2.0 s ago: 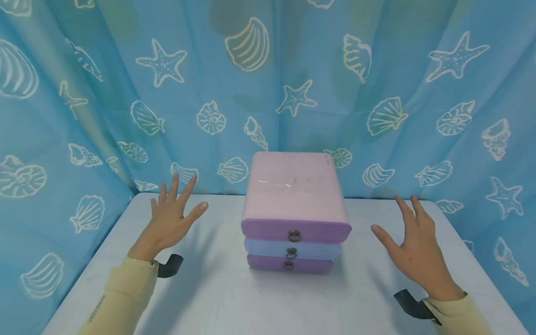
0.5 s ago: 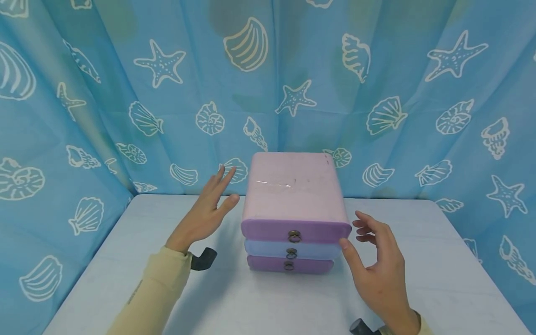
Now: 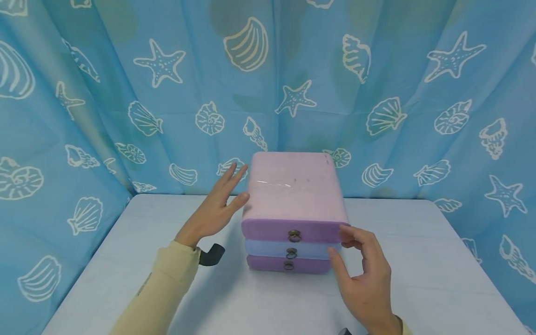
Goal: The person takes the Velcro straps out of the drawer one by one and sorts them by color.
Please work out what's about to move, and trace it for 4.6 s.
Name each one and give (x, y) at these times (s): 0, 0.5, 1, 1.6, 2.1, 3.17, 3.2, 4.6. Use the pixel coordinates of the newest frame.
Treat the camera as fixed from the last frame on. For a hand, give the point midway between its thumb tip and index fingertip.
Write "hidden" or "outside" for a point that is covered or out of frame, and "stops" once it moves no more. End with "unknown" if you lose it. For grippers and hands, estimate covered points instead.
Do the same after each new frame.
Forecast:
purple drawer with ring pull: (296, 232) (296, 232) (296, 232) (296, 231) (296, 231) (296, 238) (296, 239) (297, 261)
left hand: (253, 178) (263, 175) (271, 177) (274, 182) unknown
right hand: (336, 235) (310, 241) (300, 243) (297, 241) (298, 239) (299, 249) (299, 250) (300, 273)

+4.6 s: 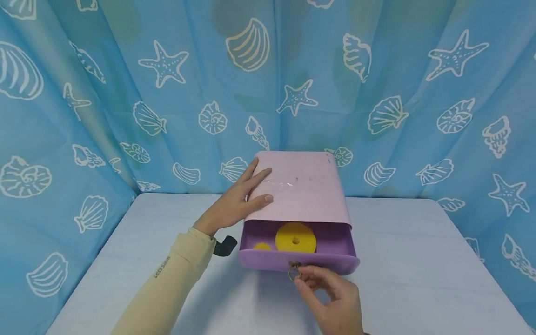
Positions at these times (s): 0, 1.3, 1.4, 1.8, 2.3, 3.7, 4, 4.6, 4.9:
purple drawer with ring pull: (298, 259) (299, 277) stops
large yellow Velcro roll: (296, 239) (296, 239) (296, 239) (296, 239) (296, 239) (296, 239) (296, 239) (296, 255) (297, 256)
right hand: (301, 270) (301, 290) (302, 290) (312, 290) (332, 277) (304, 252) (303, 254) stops

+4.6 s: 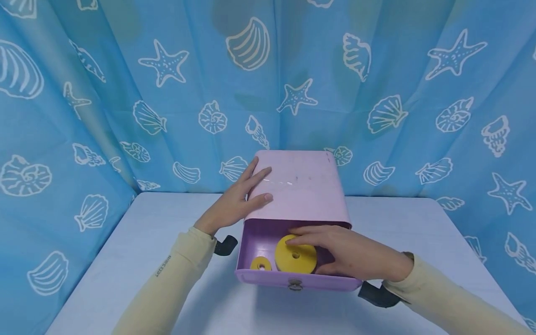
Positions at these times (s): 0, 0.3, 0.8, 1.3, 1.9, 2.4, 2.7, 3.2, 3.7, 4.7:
large yellow Velcro roll: (296, 255) (296, 255) (294, 251) (294, 248) (306, 244) (321, 243) (331, 241) (350, 237) (363, 233) (375, 228)
right hand: (302, 257) (303, 257) (299, 253) (300, 247) (311, 241) (327, 238) (337, 236) (356, 233) (366, 230) (376, 227)

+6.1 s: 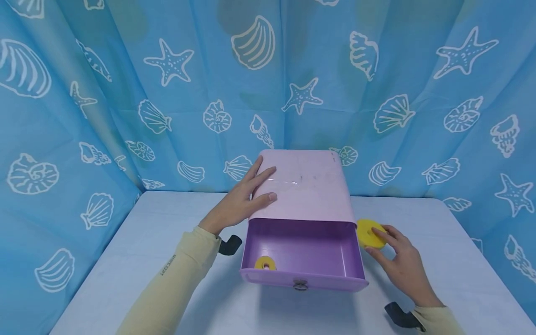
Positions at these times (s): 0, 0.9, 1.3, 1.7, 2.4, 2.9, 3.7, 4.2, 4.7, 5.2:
large yellow Velcro roll: (371, 234) (367, 243) (367, 245) (367, 247) (375, 251) stops
right hand: (369, 234) (365, 243) (366, 244) (367, 245) (372, 231) (369, 225) (325, 233) (298, 242) (280, 247) (270, 254)

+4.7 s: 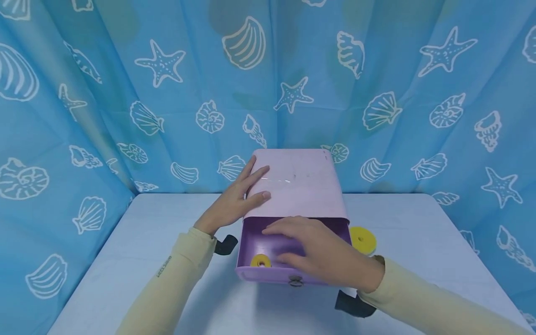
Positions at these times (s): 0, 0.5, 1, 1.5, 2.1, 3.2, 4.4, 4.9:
small yellow Velcro roll: (260, 262) (260, 262) (260, 262) (264, 263) (265, 258) (272, 250) (302, 236) (320, 229)
right hand: (274, 242) (265, 250) (264, 256) (267, 260) (267, 255) (273, 249) (300, 235) (321, 229)

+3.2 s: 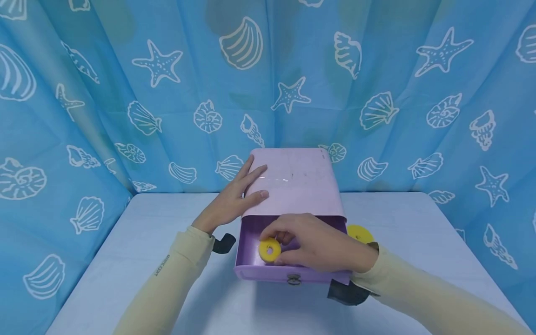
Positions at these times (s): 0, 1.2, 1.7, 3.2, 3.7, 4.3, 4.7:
small yellow Velcro roll: (270, 249) (299, 235) (317, 228) (367, 218) (374, 221) (378, 226) (379, 230)
right hand: (271, 248) (297, 234) (318, 228) (366, 216) (373, 218) (377, 224) (379, 228)

